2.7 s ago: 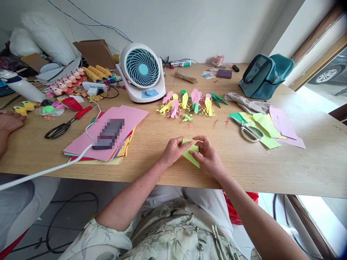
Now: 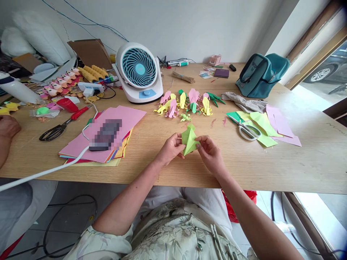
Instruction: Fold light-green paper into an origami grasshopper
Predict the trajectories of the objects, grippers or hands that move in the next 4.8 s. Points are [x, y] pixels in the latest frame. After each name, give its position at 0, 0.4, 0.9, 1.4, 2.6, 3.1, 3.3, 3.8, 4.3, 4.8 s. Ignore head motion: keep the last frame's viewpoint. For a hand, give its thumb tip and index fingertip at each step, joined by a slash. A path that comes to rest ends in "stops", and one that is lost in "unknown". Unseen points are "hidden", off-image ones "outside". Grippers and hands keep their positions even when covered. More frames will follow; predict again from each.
light-green folded origami paper: [189, 139] [187, 143] [189, 149] [191, 151] [196, 152] [196, 160] [203, 157] [201, 157] [202, 155] [205, 159]
left hand: [189, 146]/[187, 139] [191, 146]/[187, 126] [187, 143]/[185, 147] [189, 145]/[188, 143] [194, 146]/[199, 145] [198, 151]/[202, 149] [200, 160]/[201, 156] [198, 165]/[197, 161] [195, 159]/[197, 161] [199, 164]/[201, 162]
right hand: [196, 144]/[195, 142] [195, 145]/[193, 144] [192, 149]/[192, 144] [193, 151]/[193, 145] [202, 148]/[205, 153] [210, 159]/[203, 159] [210, 159]/[204, 158] [213, 161]/[206, 160] [212, 162]/[207, 160] [213, 169]/[211, 166]

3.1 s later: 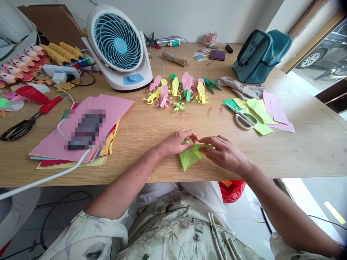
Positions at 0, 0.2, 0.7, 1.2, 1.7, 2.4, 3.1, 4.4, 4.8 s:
light-green folded origami paper: [191, 154] [199, 150] [197, 149] [198, 148] [201, 151] [203, 153] [201, 152] [186, 152] [190, 152]
left hand: [194, 144]/[198, 142] [196, 154]/[197, 149] [194, 158]/[193, 154] [191, 153]/[192, 154] [195, 157]/[197, 155] [199, 159]/[200, 159] [199, 155]/[204, 151] [194, 132]/[197, 133] [192, 130]/[192, 131]
right hand: [206, 152]/[199, 152] [206, 152]/[200, 151] [209, 153]/[202, 153] [209, 154]/[203, 153] [210, 161]/[208, 159] [215, 159]/[212, 160] [214, 152]/[210, 152] [194, 139]/[194, 125] [196, 131]/[194, 136]

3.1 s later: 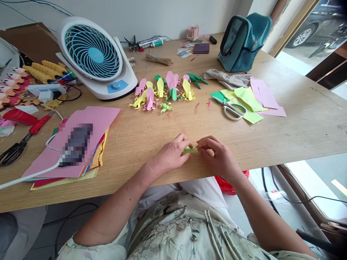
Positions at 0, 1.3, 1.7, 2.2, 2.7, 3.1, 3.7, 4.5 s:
light-green folded origami paper: [190, 150] [175, 153] [178, 153] [181, 152] stops
left hand: [189, 153]/[194, 149] [181, 131]/[184, 133] [178, 130]/[178, 131] [177, 130]/[176, 132] [174, 131]/[176, 131] [175, 131]/[176, 132] [177, 133]/[179, 131] [177, 133]/[178, 132]
right hand: [202, 149]/[198, 150] [181, 139]/[180, 124] [180, 131]/[181, 136] [180, 129]/[182, 138] [174, 141]/[178, 142] [177, 141]/[178, 140] [179, 136]/[182, 140] [180, 135]/[183, 140]

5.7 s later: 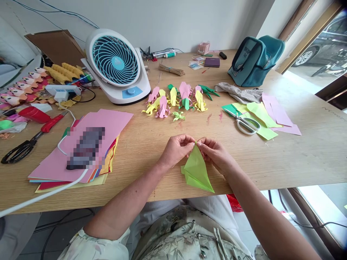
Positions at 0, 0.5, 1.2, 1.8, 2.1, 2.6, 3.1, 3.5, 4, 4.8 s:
light-green folded origami paper: [196, 170] [192, 169] [196, 171] [197, 171] [197, 171] [194, 171] [194, 172] [193, 172] [189, 174] [187, 175]
left hand: [196, 145]/[195, 145] [195, 143]/[194, 144] [192, 151]/[195, 148] [189, 150]/[193, 152] [191, 149]/[191, 154] [188, 148]/[188, 153] [187, 149]/[191, 150] [188, 151]/[192, 147] [188, 150]/[190, 148] [191, 149]/[190, 148]
right hand: [197, 143]/[198, 148] [196, 146]/[197, 147] [195, 154]/[196, 156] [199, 159]/[196, 157] [200, 158]/[197, 157] [202, 162]/[197, 163] [202, 162]/[198, 165] [200, 161]/[196, 163] [200, 167]/[191, 160] [196, 167]/[190, 164]

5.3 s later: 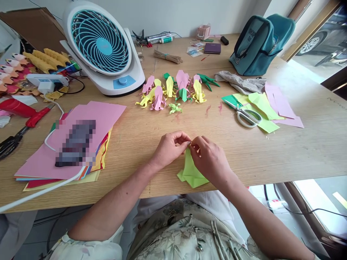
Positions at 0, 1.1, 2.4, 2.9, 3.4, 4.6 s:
light-green folded origami paper: [190, 171] [177, 168] [186, 158] [183, 161] stops
left hand: [191, 143]/[191, 143] [194, 142]/[191, 143] [194, 159]/[196, 152] [187, 154]/[193, 148] [180, 158]/[190, 150] [175, 167]/[182, 163]
right hand: [191, 147]/[192, 149] [187, 151]/[187, 153] [192, 147]/[194, 145] [191, 155]/[193, 146] [189, 159]/[188, 154] [190, 152]/[187, 154]

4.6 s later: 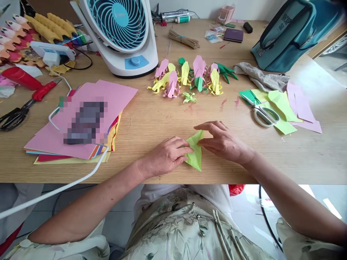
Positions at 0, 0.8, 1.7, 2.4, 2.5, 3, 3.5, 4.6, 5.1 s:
light-green folded origami paper: [195, 151] [193, 152] [191, 149] stops
left hand: [187, 157]/[193, 154] [190, 153]/[197, 149] [180, 152]/[196, 152] [181, 152]/[195, 152] [179, 151]/[195, 152] [178, 151]/[194, 154] [181, 152]/[195, 153] [190, 167]/[197, 160] [189, 168]/[193, 163]
right hand: [203, 144]/[198, 145] [199, 142]/[199, 144] [199, 137]/[188, 123] [191, 145]/[192, 140] [193, 147]/[191, 141] [193, 144]/[197, 141] [196, 141]/[191, 129] [198, 180]/[189, 173] [198, 148]/[190, 146]

